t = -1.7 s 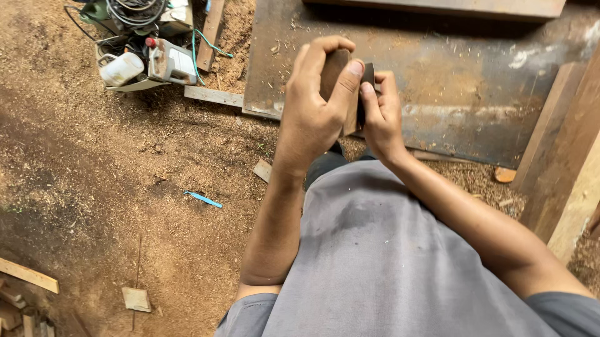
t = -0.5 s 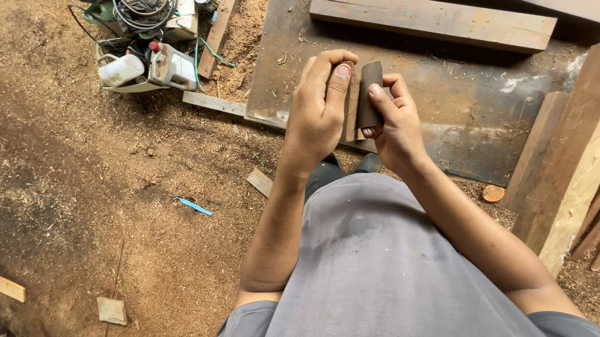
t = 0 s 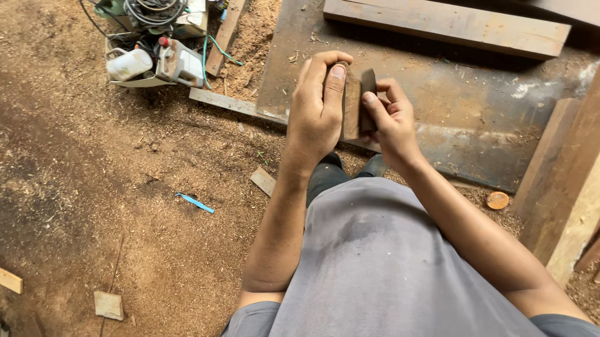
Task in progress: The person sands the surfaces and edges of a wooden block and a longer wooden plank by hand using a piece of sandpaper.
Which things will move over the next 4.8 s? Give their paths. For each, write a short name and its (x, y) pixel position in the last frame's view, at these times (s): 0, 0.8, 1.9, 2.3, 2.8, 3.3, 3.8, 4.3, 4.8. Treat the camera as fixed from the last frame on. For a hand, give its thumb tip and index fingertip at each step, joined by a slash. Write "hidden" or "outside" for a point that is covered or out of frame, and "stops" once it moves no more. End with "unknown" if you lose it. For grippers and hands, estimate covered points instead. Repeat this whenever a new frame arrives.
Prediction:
brown wooden block: (350, 105) (331, 107) (366, 111) (366, 109) (381, 98) (379, 106) (364, 100) (371, 89) (356, 94)
dark piece of sandpaper: (368, 97) (349, 103) (376, 104) (377, 108) (393, 103) (381, 106) (382, 100) (370, 116) (370, 103)
left hand: (336, 66)/(346, 59) (313, 73)/(321, 66) (352, 79)/(363, 67) (357, 75)/(367, 64) (384, 84)/(393, 56) (376, 80)/(382, 49) (357, 81)/(366, 49) (359, 86)/(364, 64) (357, 76)/(355, 54)
right hand: (368, 96)/(365, 91) (356, 111)/(352, 110) (379, 103)/(375, 105) (381, 109)/(377, 109) (397, 110)/(395, 106) (384, 115)/(382, 115) (383, 120)/(385, 115) (370, 140)/(376, 134) (382, 108)/(375, 108)

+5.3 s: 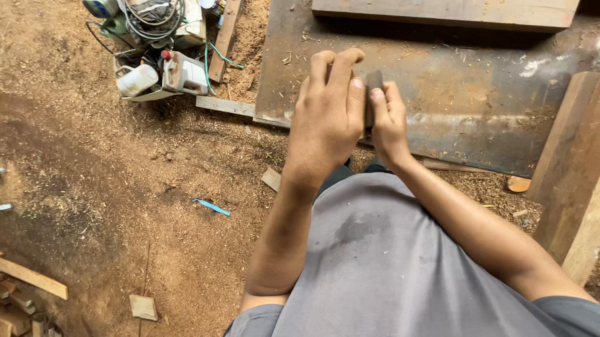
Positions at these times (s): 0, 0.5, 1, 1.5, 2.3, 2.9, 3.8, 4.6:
brown wooden block: (356, 98) (363, 97) (368, 99) (371, 99) (340, 102) (360, 106) (356, 102) (339, 102)
dark piece of sandpaper: (373, 94) (376, 96) (373, 109) (370, 126) (343, 127) (367, 121) (357, 130) (350, 95)
left hand: (356, 78)/(356, 53) (365, 79)/(367, 48) (361, 78)/(363, 52) (362, 74)/(367, 48) (333, 65)/(340, 46) (353, 67)/(360, 47) (345, 66)/(356, 49) (314, 94)/(332, 42)
right hand: (376, 86)/(368, 93) (376, 102)/(372, 87) (375, 115)/(375, 104) (374, 141)/(367, 125) (356, 143)/(352, 133) (371, 141)/(369, 132) (365, 144)/(364, 136) (352, 93)/(358, 81)

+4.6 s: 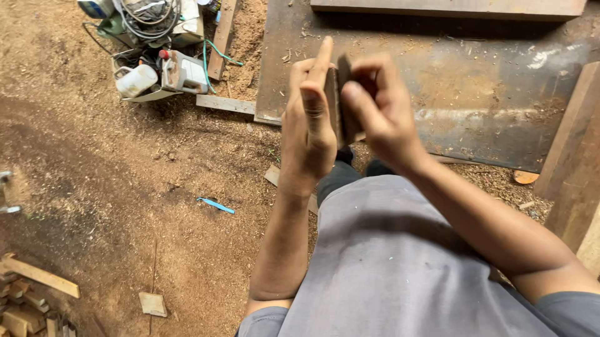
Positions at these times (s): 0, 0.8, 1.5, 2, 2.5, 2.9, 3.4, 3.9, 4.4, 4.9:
brown wooden block: (333, 103) (340, 110) (354, 111) (359, 109) (332, 108) (329, 111) (341, 110) stops
dark piece of sandpaper: (346, 94) (358, 105) (373, 114) (372, 118) (345, 115) (344, 111) (360, 92) (361, 114) stops
left hand: (305, 96)/(326, 41) (325, 77)/(330, 68) (337, 72)/(340, 62) (340, 70)/(343, 63) (313, 77)/(330, 51) (318, 80)/(336, 59) (328, 79)/(330, 73) (330, 76)/(335, 69) (331, 74)/(337, 69) (330, 70)/(336, 65)
right hand: (348, 92)/(354, 79) (355, 98)/(358, 83) (371, 107)/(371, 104) (370, 110)/(369, 111) (349, 126)/(351, 112) (348, 135)/(353, 119) (362, 89)/(365, 69) (363, 106)/(366, 58) (360, 109)/(364, 56) (361, 105)/(372, 56)

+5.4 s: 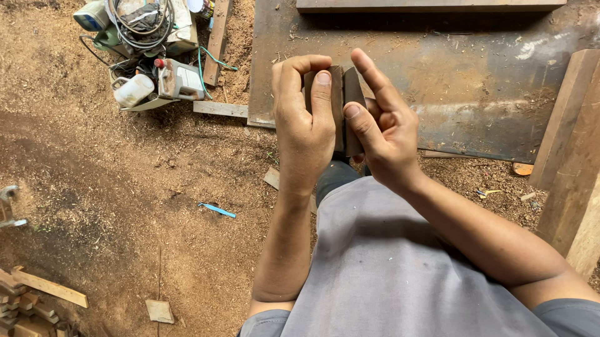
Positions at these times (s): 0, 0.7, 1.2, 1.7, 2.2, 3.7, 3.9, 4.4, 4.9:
brown wooden block: (334, 106) (331, 108) (322, 110) (339, 116) (343, 116) (340, 110) (340, 109) (330, 110) (326, 108)
dark piece of sandpaper: (353, 109) (354, 100) (339, 105) (352, 96) (365, 93) (353, 113) (353, 119) (345, 120) (335, 131)
left hand: (321, 73)/(326, 66) (312, 73)/(316, 69) (317, 84)/(324, 62) (315, 84)/(325, 70) (315, 82)/(325, 71) (326, 78)/(332, 62) (327, 78)/(333, 62) (316, 79)/(324, 64) (311, 83)/(321, 68)
right hand: (348, 106)/(361, 48) (352, 89)/(349, 48) (350, 110)/(346, 77) (356, 93)/(357, 92) (364, 101)/(362, 93) (364, 145)/(365, 82) (360, 145)/(356, 90) (355, 152)/(347, 96) (343, 164)/(338, 101)

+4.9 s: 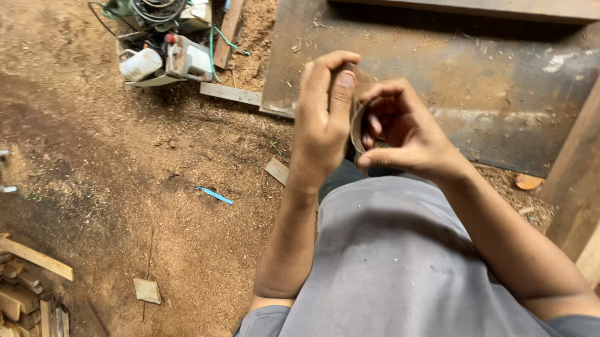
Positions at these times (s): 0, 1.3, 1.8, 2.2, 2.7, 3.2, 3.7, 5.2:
brown wooden block: (352, 101) (342, 109) (352, 99) (351, 97) (356, 98) (346, 98) (356, 103) (359, 104)
dark piece of sandpaper: (358, 126) (353, 88) (373, 99) (371, 124) (379, 78) (382, 83) (396, 112) (384, 102)
left hand: (342, 73)/(352, 60) (334, 82)/(341, 65) (350, 72)/(345, 36) (346, 71)/(346, 51) (350, 73)/(352, 48) (344, 73)/(347, 49) (348, 72)/(350, 52) (351, 71)/(355, 55)
right hand: (363, 161)/(365, 96) (367, 139)/(366, 42) (374, 152)/(359, 51) (370, 173)/(357, 68) (366, 143)/(378, 40) (375, 146)/(361, 112) (395, 75)/(391, 82) (384, 118)/(380, 67)

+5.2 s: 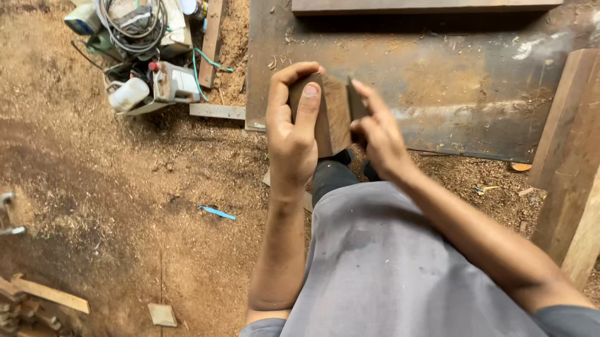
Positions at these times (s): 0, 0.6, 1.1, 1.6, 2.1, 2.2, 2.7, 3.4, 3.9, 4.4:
brown wooden block: (326, 114) (308, 124) (294, 127) (301, 124) (295, 122) (295, 123) (301, 117) (413, 132) (414, 119) (418, 111)
dark piece of sandpaper: (355, 107) (333, 126) (343, 125) (340, 126) (319, 123) (314, 142) (328, 125) (386, 121) (367, 147) (375, 120)
left hand: (313, 84)/(316, 68) (303, 97)/(307, 77) (303, 115)/(296, 81) (303, 105)/(302, 78) (298, 97)/(292, 66) (298, 104)/(285, 63) (299, 97)/(297, 62) (410, 176)/(387, 88) (423, 167)/(402, 70) (417, 183)/(406, 87)
right hand: (357, 122)/(347, 74) (346, 160)/(343, 117) (353, 151)/(353, 118) (343, 144)/(343, 112) (319, 160)/(318, 116) (320, 167)/(318, 125) (332, 156)/(333, 117) (403, 149)/(395, 142) (376, 157)/(376, 164) (382, 146)/(378, 142)

